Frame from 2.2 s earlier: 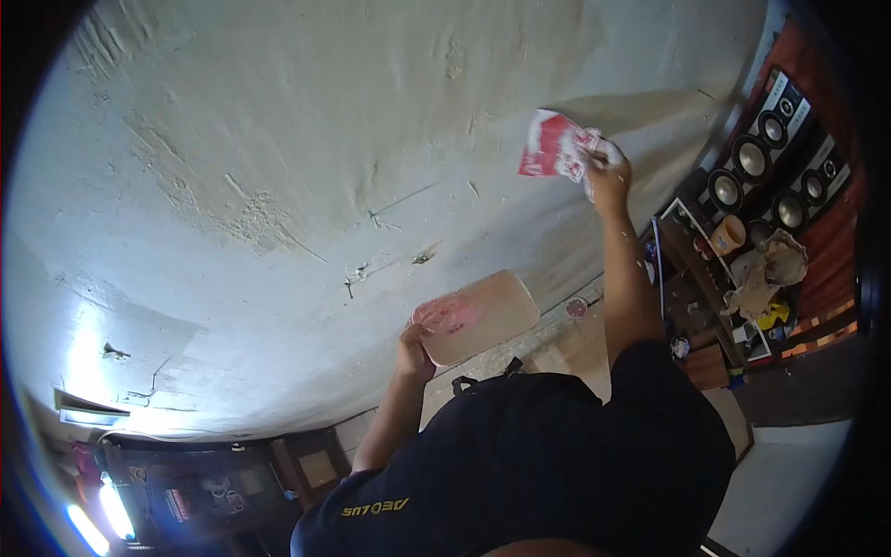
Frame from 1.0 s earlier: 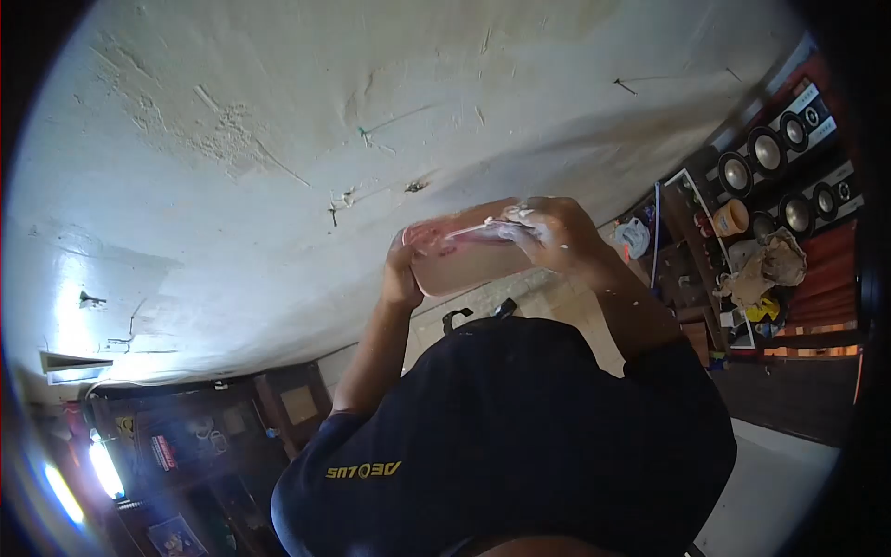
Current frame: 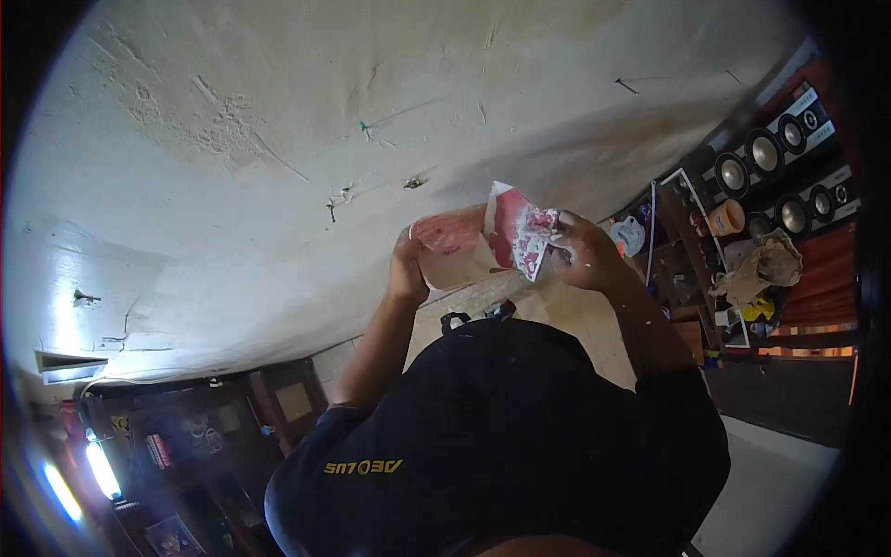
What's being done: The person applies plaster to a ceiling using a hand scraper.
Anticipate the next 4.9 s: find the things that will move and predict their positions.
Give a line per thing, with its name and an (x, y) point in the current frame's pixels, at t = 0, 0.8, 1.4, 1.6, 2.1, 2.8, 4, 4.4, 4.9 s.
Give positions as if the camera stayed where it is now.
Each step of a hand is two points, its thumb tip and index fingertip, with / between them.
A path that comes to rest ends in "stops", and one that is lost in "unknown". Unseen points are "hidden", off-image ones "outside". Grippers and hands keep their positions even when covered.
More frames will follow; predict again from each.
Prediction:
red plastic scraper: (518, 230) (524, 161) (563, 102) (517, 91) (521, 84) (593, 114) (545, 114) (617, 91) (609, 95)
left hand: (423, 245)/(438, 220) (416, 241)/(427, 216) (399, 258)/(411, 235) (404, 262)/(417, 240) (412, 263)/(424, 241) (411, 252)/(426, 231) (425, 244)/(434, 225) (427, 251)/(438, 231) (421, 255)/(436, 236)
right hand: (555, 250)/(542, 230) (549, 176)/(552, 169) (579, 117)/(583, 108) (550, 101)/(552, 93) (558, 93)/(558, 84) (598, 126)/(598, 122) (568, 131)/(569, 122) (627, 110)/(628, 103) (620, 114)/(620, 109)

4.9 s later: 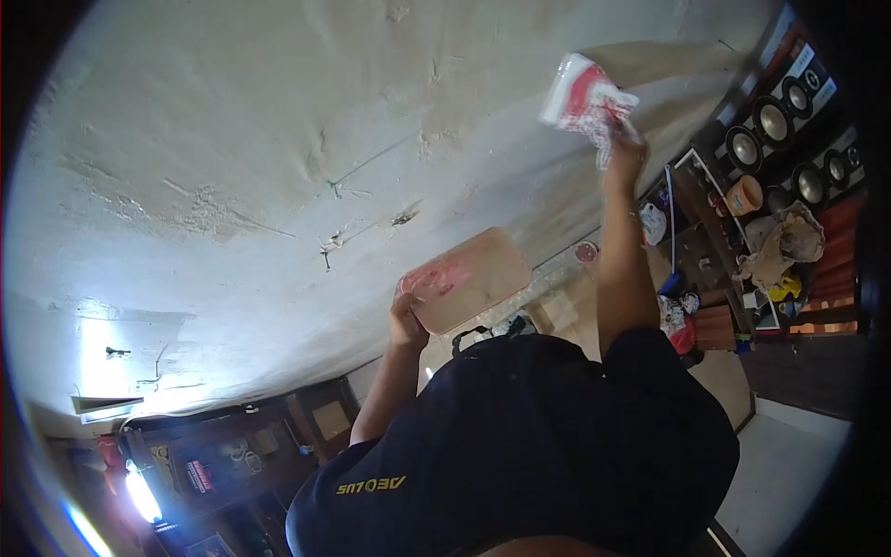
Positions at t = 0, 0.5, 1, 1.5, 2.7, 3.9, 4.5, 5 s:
red plastic scraper: (588, 97) (477, 271) (453, 284) (430, 286) (469, 263) (474, 154) (431, 146) (426, 146)
pink rectangular plaster tray: (465, 280) (460, 287) (453, 291) (440, 297) (429, 288) hidden (426, 297) (426, 298)
left hand: (412, 293)/(428, 270) (408, 285)/(428, 263) (399, 283)/(419, 264) (394, 294)/(400, 275) (384, 286)/(397, 267) unknown
right hand: (602, 117)/(602, 111) (513, 265)/(513, 253) (479, 286)/(480, 274) (446, 288)/(447, 275) (509, 269)/(490, 255) (493, 172)/(494, 153) (466, 156)/(469, 138) (462, 153)/(464, 139)

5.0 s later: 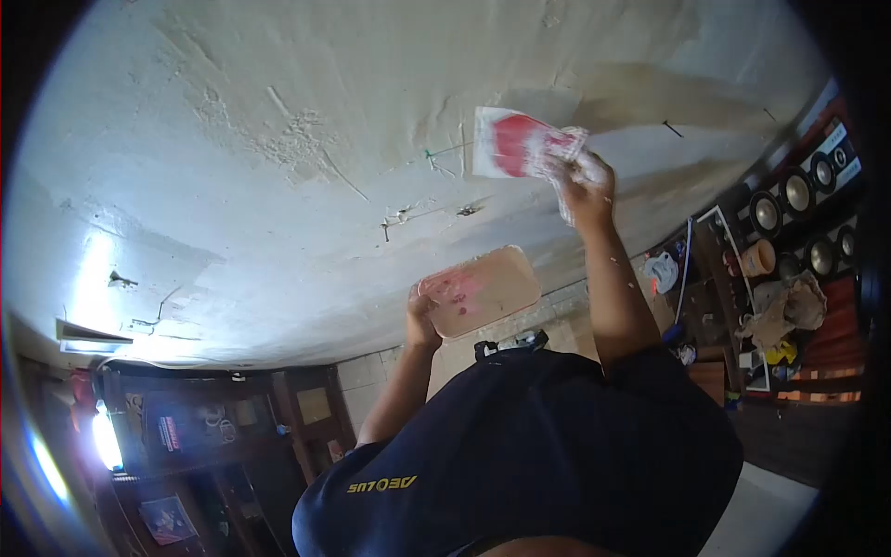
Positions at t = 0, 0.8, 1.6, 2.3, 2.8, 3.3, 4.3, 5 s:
red plastic scraper: (523, 145) (624, 122) (634, 134) (572, 151) (540, 148) (467, 151) (564, 138) (544, 167)
pink rectangular plaster tray: (479, 291) (486, 294) (489, 298) (494, 297) (487, 304) (496, 299) (510, 281) (513, 281)
left hand: (427, 292)/(446, 275) (430, 297)/(448, 280) (437, 298)/(456, 282) (445, 298)/(459, 281) (436, 308)/(451, 288) (444, 301)/(461, 282) (459, 279)/(471, 265) (458, 279)/(478, 262)
right hand: (556, 159)/(558, 148) (636, 144)/(637, 139) (650, 157)/(648, 142) (600, 171)/(600, 155) (568, 161)/(569, 161) (515, 162)/(518, 155) (589, 155)/(590, 147) (568, 179)/(569, 170)

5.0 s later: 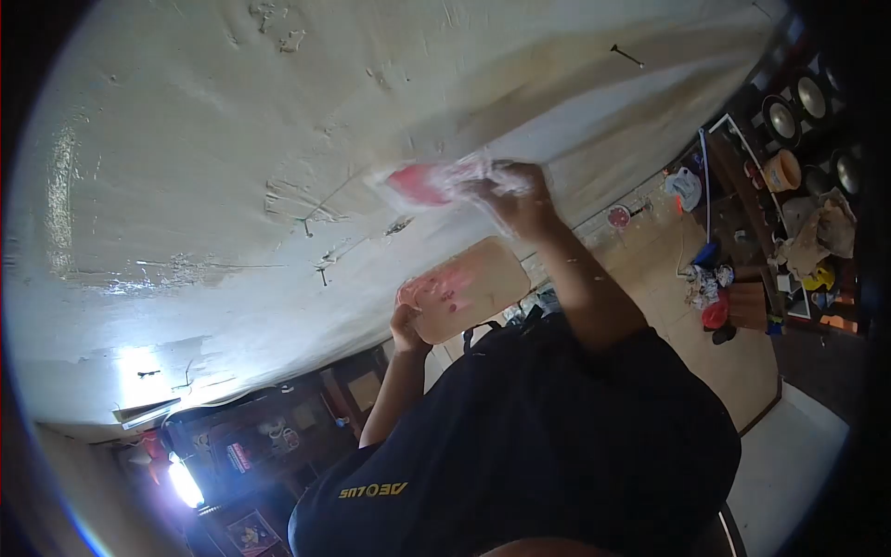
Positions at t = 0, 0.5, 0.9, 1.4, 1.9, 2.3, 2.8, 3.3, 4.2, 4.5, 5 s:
red plastic scraper: (432, 182) (576, 153) (492, 288) (527, 282) (519, 268) (507, 267) (453, 202) (527, 160) (571, 103) (540, 145) (525, 164)
pink rectangular plaster tray: (465, 290) (463, 292) (486, 285) (508, 301) (476, 288) (464, 279) (461, 264) (442, 291) (453, 291) (450, 293) (457, 287)
left hand: (402, 303)/(423, 278) (407, 304)/(428, 276) (434, 273)/(459, 255) (468, 275)/(490, 260) (433, 272)/(453, 255) (416, 268)/(434, 250) (403, 264)/(420, 246) (385, 293)/(414, 271) (396, 299)/(412, 280) (396, 296)/(425, 278) (400, 294)/(417, 273)
right hand: (469, 186)/(468, 173) (603, 170)/(603, 164) (525, 291)/(523, 282) (550, 268)/(554, 250) (565, 296)/(561, 279) (555, 274)/(545, 261) (484, 214)/(484, 209) (555, 170)/(553, 167) (583, 114)/(584, 114) (559, 146)/(555, 145) (548, 181)/(546, 178)

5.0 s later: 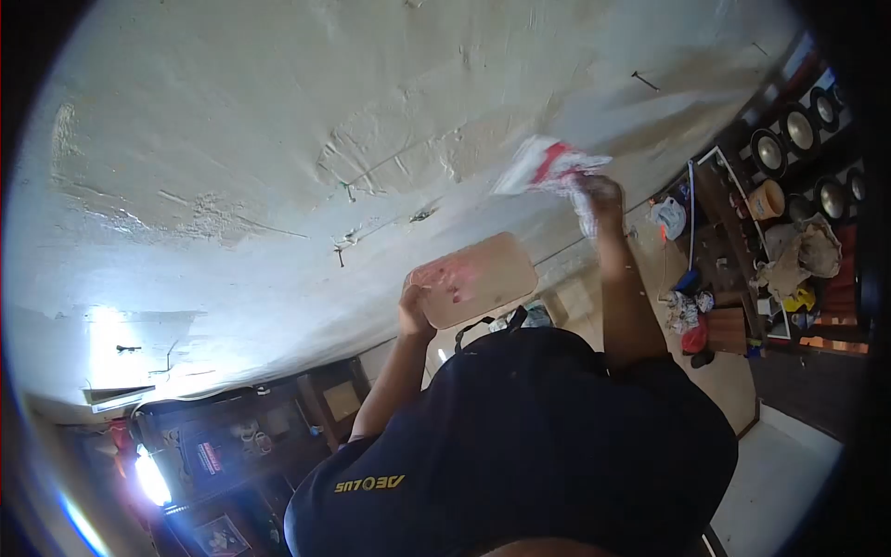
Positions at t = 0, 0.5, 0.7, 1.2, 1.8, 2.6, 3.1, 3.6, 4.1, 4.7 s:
red plastic scraper: (550, 166) (524, 139) (613, 136) (513, 181) (495, 172) (495, 212) (484, 175) (422, 112) (508, 160) (532, 174)
pink rectangular plaster tray: (473, 280) (462, 294) (460, 297) (458, 292) (450, 303) (442, 311) (441, 316) (443, 314) (432, 321) (443, 318)
left hand: (417, 282)/(433, 265) (404, 298)/(428, 279) (405, 301)/(431, 282) (400, 300)/(420, 281) (393, 309)/(415, 290) (388, 319)/(411, 297) (387, 322)/(412, 302) (391, 319)/(408, 301) (379, 326)/(405, 304) (388, 324)/(407, 304)
right hand: (571, 183)/(567, 181) (545, 147)/(547, 151) (630, 155)/(625, 155) (525, 207)/(522, 202) (489, 192)/(489, 185) (500, 234)/(498, 231) (482, 187)/(482, 182) (438, 150)/(438, 143) (505, 190)/(504, 182) (537, 200)/(535, 188)

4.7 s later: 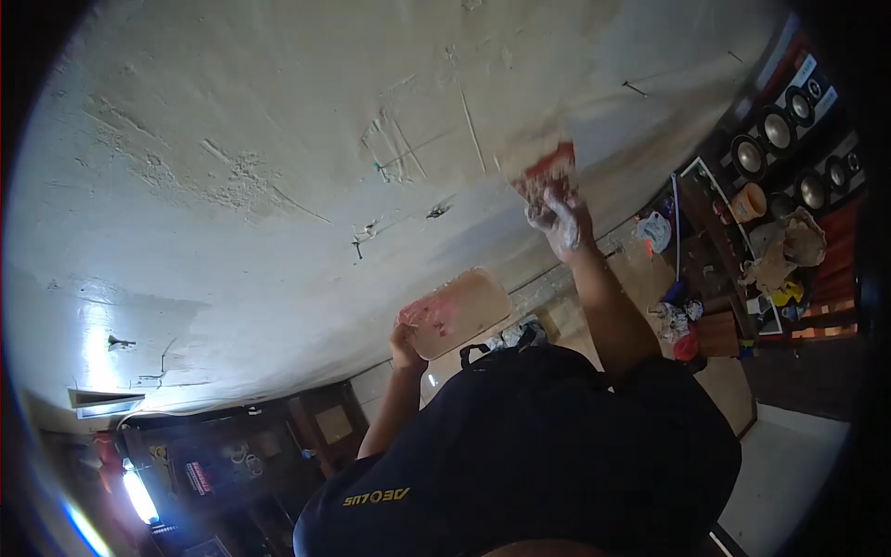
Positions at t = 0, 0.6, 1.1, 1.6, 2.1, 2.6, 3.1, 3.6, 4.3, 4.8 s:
red plastic scraper: (543, 167) (521, 224) (568, 256) (670, 244) (610, 310) (580, 202) (501, 150) (423, 33) (420, 117) (657, 43)
pink rectangular plaster tray: (457, 313) (457, 314) (538, 234) (597, 212) (590, 210) (527, 272) (449, 295) (446, 295) (434, 306) (438, 309)
left hand: (403, 319)/(420, 302) (405, 322)/(420, 303) (487, 230)/(496, 221) (558, 197)/(559, 190) (561, 204)/(559, 195) (491, 262)/(496, 251) (404, 306)/(418, 290) (401, 307)/(414, 288) (391, 321)/(403, 305) (396, 325)/(408, 308)
right hand: (548, 189)/(545, 180) (529, 239)/(527, 241) (579, 276)/(574, 271) (666, 272)/(674, 254) (629, 330)/(628, 321) (593, 225)/(590, 217) (506, 169)/(502, 165) (460, 58)/(450, 58) (458, 141)/(455, 126) (681, 61)/(677, 51)

